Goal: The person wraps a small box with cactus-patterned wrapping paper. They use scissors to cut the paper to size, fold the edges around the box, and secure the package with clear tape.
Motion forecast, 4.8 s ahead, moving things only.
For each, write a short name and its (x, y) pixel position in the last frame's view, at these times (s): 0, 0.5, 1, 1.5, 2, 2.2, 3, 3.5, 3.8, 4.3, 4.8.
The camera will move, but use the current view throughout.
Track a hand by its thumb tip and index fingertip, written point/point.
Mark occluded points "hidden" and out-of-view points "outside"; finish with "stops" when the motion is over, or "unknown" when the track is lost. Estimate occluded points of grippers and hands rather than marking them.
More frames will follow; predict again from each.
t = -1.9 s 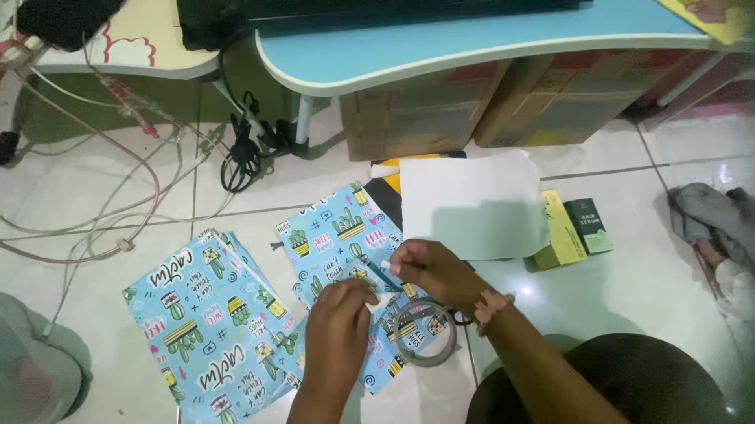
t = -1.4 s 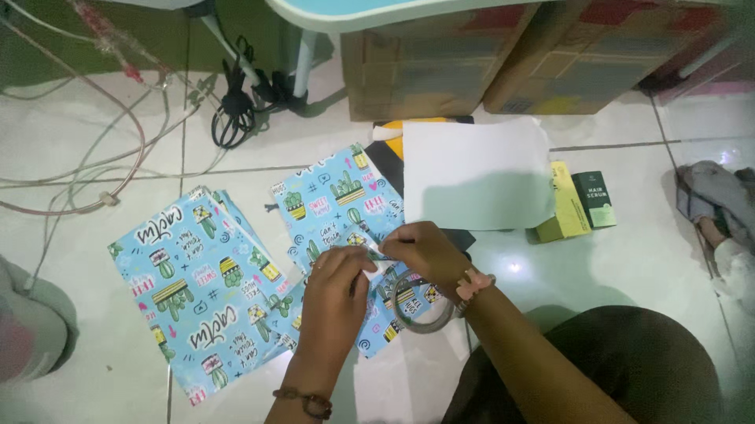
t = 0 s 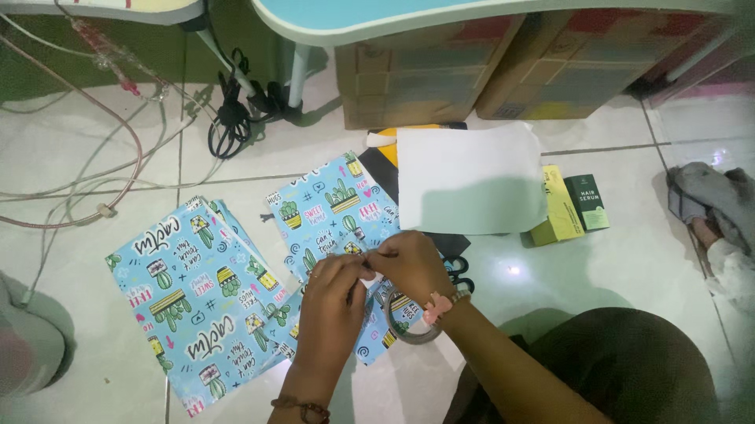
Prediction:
box wrapped in blue cactus-patterned paper: (352, 289) (354, 296) (344, 303) (342, 299) (340, 299) (341, 296) (338, 292) (341, 292) (338, 307) (330, 313) (328, 317)
left hand: (361, 282)/(367, 276) (355, 257)/(359, 245) (368, 257)/(363, 248) (360, 245)/(361, 249) (359, 245)/(361, 252) (357, 242)/(362, 249) (360, 242)/(361, 243) (360, 238)/(366, 220) (359, 261)/(362, 229) (349, 272)/(353, 254) (346, 272)/(351, 256)
right hand: (371, 257)/(379, 267) (379, 261)/(389, 273) (379, 263)/(380, 269) (385, 261)/(382, 261) (385, 256)/(386, 259) (387, 256)/(392, 266) (378, 252)/(377, 255) (376, 246)/(377, 235) (373, 260)/(368, 236) (364, 262)/(365, 253) (363, 270)/(365, 274)

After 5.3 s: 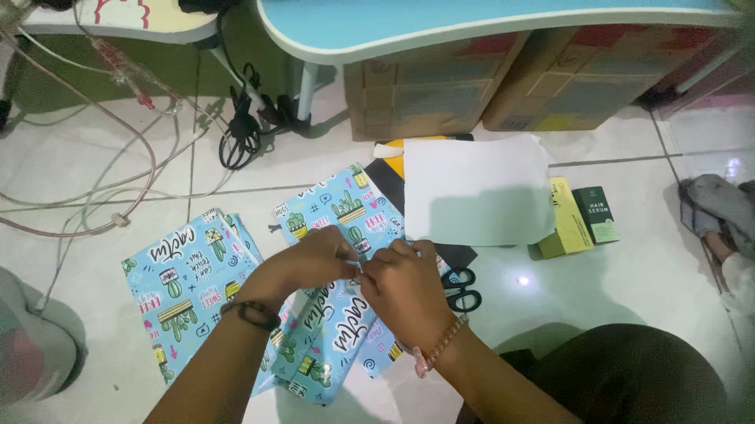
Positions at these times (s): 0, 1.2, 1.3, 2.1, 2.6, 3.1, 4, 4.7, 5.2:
box wrapped in blue cactus-patterned paper: (335, 324) (340, 319) (340, 318) (343, 319) (344, 319) stops
right hand: (367, 276)/(370, 281) (365, 270)/(365, 266) (364, 271)/(364, 266) (364, 271)/(364, 265) (363, 270)/(363, 265) (369, 272)/(367, 269) (365, 273)/(370, 265) (362, 272)/(366, 269) (361, 267)/(369, 261)

